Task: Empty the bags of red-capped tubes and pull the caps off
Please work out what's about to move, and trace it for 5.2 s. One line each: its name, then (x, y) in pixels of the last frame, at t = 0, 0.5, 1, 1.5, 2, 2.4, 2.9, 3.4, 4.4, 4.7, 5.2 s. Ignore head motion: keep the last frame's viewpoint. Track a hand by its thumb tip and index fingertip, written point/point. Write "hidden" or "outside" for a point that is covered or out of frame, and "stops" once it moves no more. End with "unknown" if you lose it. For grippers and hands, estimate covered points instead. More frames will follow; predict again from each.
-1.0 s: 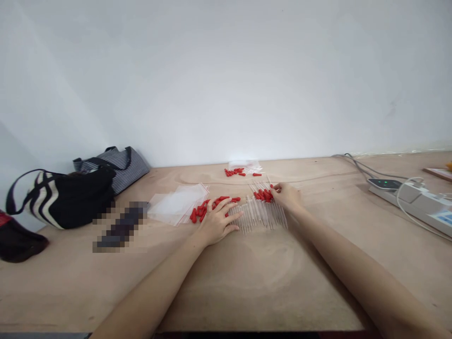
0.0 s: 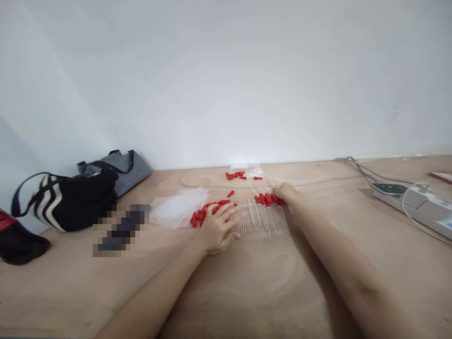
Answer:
clear dropper tube: (273, 187) (246, 196) (253, 220) (255, 228) (259, 213) hidden hidden hidden hidden hidden hidden
red rubber cap: (264, 198) (249, 208) (243, 221) (245, 229) (205, 200) hidden hidden hidden hidden hidden hidden
clear dropper tube: hidden hidden hidden hidden hidden hidden (274, 188) (271, 189) (248, 218) (253, 225) (253, 226)
red rubber cap: hidden hidden hidden hidden hidden hidden (279, 191) (277, 193) (237, 218) (242, 227) (244, 227)
left hand: (240, 233)/(245, 217) (252, 213)/(251, 208) (243, 222)/(244, 220) (237, 227)/(242, 231) (212, 200)/(212, 200) (214, 203)/(215, 204) (211, 208)/(212, 209) (211, 209)/(212, 210) (241, 218)/(239, 219) (242, 226)/(239, 229) (241, 226)/(239, 231)
right hand: (273, 186)/(276, 192) (251, 206)/(251, 215) (256, 220)/(250, 219) (254, 228)/(254, 233) (259, 210)/(259, 218) (255, 208)/(253, 205) (273, 194)/(276, 195) (273, 197)/(275, 201) (253, 219)/(250, 216) (255, 226)/(248, 230) (249, 226)/(249, 233)

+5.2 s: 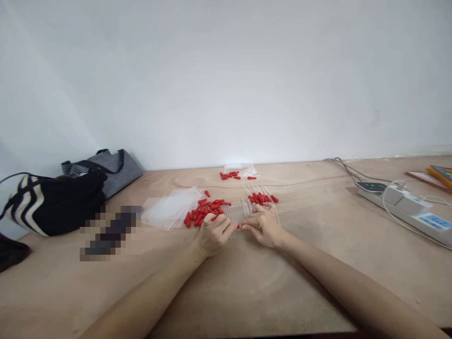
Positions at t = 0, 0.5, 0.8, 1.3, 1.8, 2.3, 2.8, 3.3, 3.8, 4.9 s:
clear dropper tube: (246, 225) (256, 211) hidden hidden hidden hidden hidden hidden hidden hidden
red rubber cap: (238, 227) (195, 207) hidden hidden hidden hidden hidden hidden hidden hidden
clear dropper tube: hidden hidden hidden (266, 187) (270, 190) (271, 180) (267, 192) (248, 224) (246, 227) (249, 208)
red rubber cap: hidden hidden hidden hidden (275, 194) (280, 191) (272, 195) (238, 225) (236, 229) (197, 210)
left hand: (235, 225)/(233, 230) (204, 206)/(203, 208) (208, 208)/(205, 208) (248, 262)/(258, 242) (254, 252)/(263, 230) (273, 255)/(281, 234) (257, 237)/(260, 223) (236, 228)/(239, 225) (235, 230)/(236, 230) (203, 207)/(204, 206)
right hand: (243, 225)/(243, 233) (258, 207)/(253, 207) (255, 209)/(251, 203) (266, 194)/(267, 193) (272, 195)/(274, 201) (277, 189)/(277, 188) (272, 200)/(267, 194) (248, 224)/(243, 226) (250, 228)/(242, 229) (245, 202)/(247, 208)

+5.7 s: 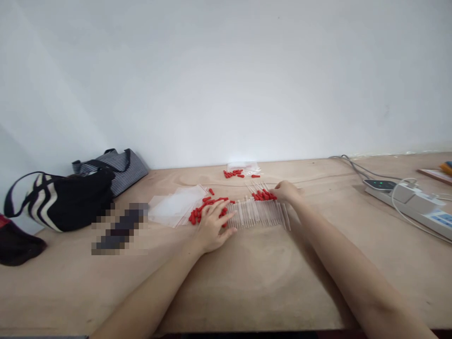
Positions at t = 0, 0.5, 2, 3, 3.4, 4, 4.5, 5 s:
clear dropper tube: (270, 186) hidden (254, 231) hidden hidden hidden hidden hidden
red rubber cap: (275, 191) hidden (245, 232) (199, 208) hidden hidden hidden hidden
clear dropper tube: hidden hidden hidden hidden (258, 187) (266, 188) (233, 200) (248, 222)
red rubber cap: hidden hidden hidden hidden (264, 193) (271, 194) (241, 214) (238, 223)
left hand: (233, 227)/(235, 214) (238, 230)/(243, 222) (238, 230)/(242, 232) (211, 206)/(206, 203) (231, 222)/(230, 217) (240, 237)/(245, 223) (236, 218)/(239, 218) (239, 223)/(239, 223)

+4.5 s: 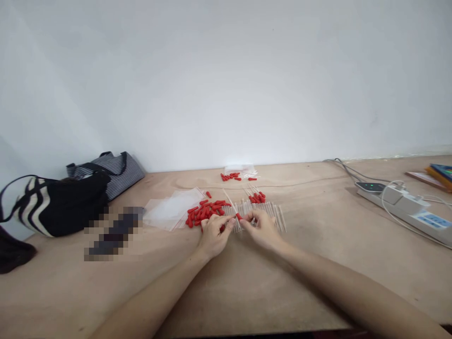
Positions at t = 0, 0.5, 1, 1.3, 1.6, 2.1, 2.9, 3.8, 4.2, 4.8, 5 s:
clear dropper tube: (230, 202) (245, 224) (252, 226) (275, 210) hidden hidden hidden hidden hidden hidden hidden
red rubber cap: (238, 217) (236, 226) (234, 227) (201, 211) (192, 208) hidden hidden hidden hidden hidden hidden
clear dropper tube: hidden hidden hidden hidden (256, 191) (256, 190) (238, 196) (249, 232) (270, 216) hidden hidden
red rubber cap: hidden hidden hidden hidden (261, 199) (261, 197) (246, 205) (240, 234) (199, 215) (190, 211) hidden
left hand: (234, 221)/(236, 220) (236, 226)/(236, 226) (229, 225)/(228, 229) (207, 207)/(208, 207) (196, 209)/(194, 210) (199, 208)/(193, 213) (232, 223)/(235, 223) (241, 233)/(237, 236) (209, 210)/(208, 213) (194, 210)/(191, 214) (194, 208)/(192, 213)
right hand: (241, 219)/(244, 224) (249, 231)/(238, 228) (260, 225)/(253, 227) (273, 202)/(271, 205) (261, 204)/(260, 207) (260, 202)/(261, 204) (248, 203)/(249, 212) (249, 230)/(248, 233) (266, 210)/(266, 220) (240, 202)/(240, 203) (240, 201)/(240, 201)

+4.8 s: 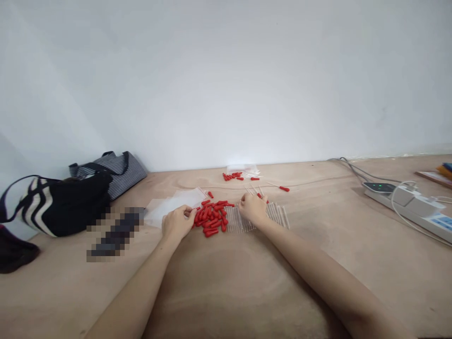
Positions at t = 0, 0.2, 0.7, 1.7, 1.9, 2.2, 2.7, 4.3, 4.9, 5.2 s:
clear dropper tube: (271, 186) (271, 186) (271, 184) (254, 224) (252, 227) (253, 227) (260, 223) hidden hidden hidden
red rubber cap: (284, 188) (284, 188) (280, 186) (240, 224) (241, 227) (241, 228) hidden hidden hidden hidden
left hand: (195, 211)/(193, 214) (196, 209)/(193, 213) (196, 208)/(195, 212) (239, 225)/(239, 224) (238, 225)/(238, 226) (237, 224)/(235, 227) (224, 216)/(224, 220) (232, 235)/(235, 215) (230, 232)/(233, 216) (230, 231)/(232, 219)
right hand: (242, 202)/(242, 204) (243, 202)/(243, 201) (281, 189)/(278, 187) (253, 224)/(252, 219) (251, 227)/(246, 226) (250, 228)/(256, 238) (259, 222)/(262, 234) (265, 193)/(267, 195) (262, 188)/(260, 182) (249, 183)/(249, 180)

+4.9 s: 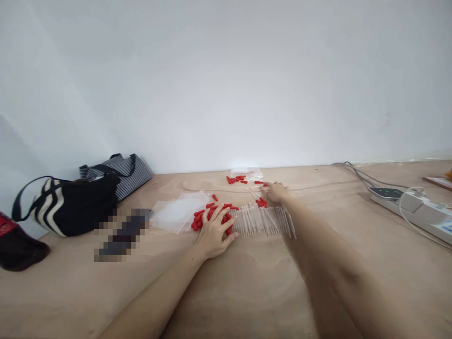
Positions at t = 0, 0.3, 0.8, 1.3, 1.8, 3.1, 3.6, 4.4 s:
clear dropper tube: (249, 180) (249, 179) (255, 178) (268, 230) (262, 229) (284, 218) (277, 219) (286, 216)
red rubber cap: (258, 183) (256, 182) (262, 179) (273, 247) (261, 237) (204, 203) hidden hidden
left hand: (235, 234)/(238, 219) (235, 234)/(237, 221) (234, 234)/(236, 221) (249, 234)/(249, 219) (251, 237)/(254, 232) (207, 203)/(204, 202) (233, 222)/(234, 220) (232, 222)/(233, 223)
right hand: (266, 192)/(265, 185) (253, 186)/(254, 183) (261, 183)/(261, 183) (267, 223)/(265, 224) (268, 225)/(265, 228) (285, 213)/(276, 212) (277, 213)/(272, 211) (284, 210)/(281, 210)

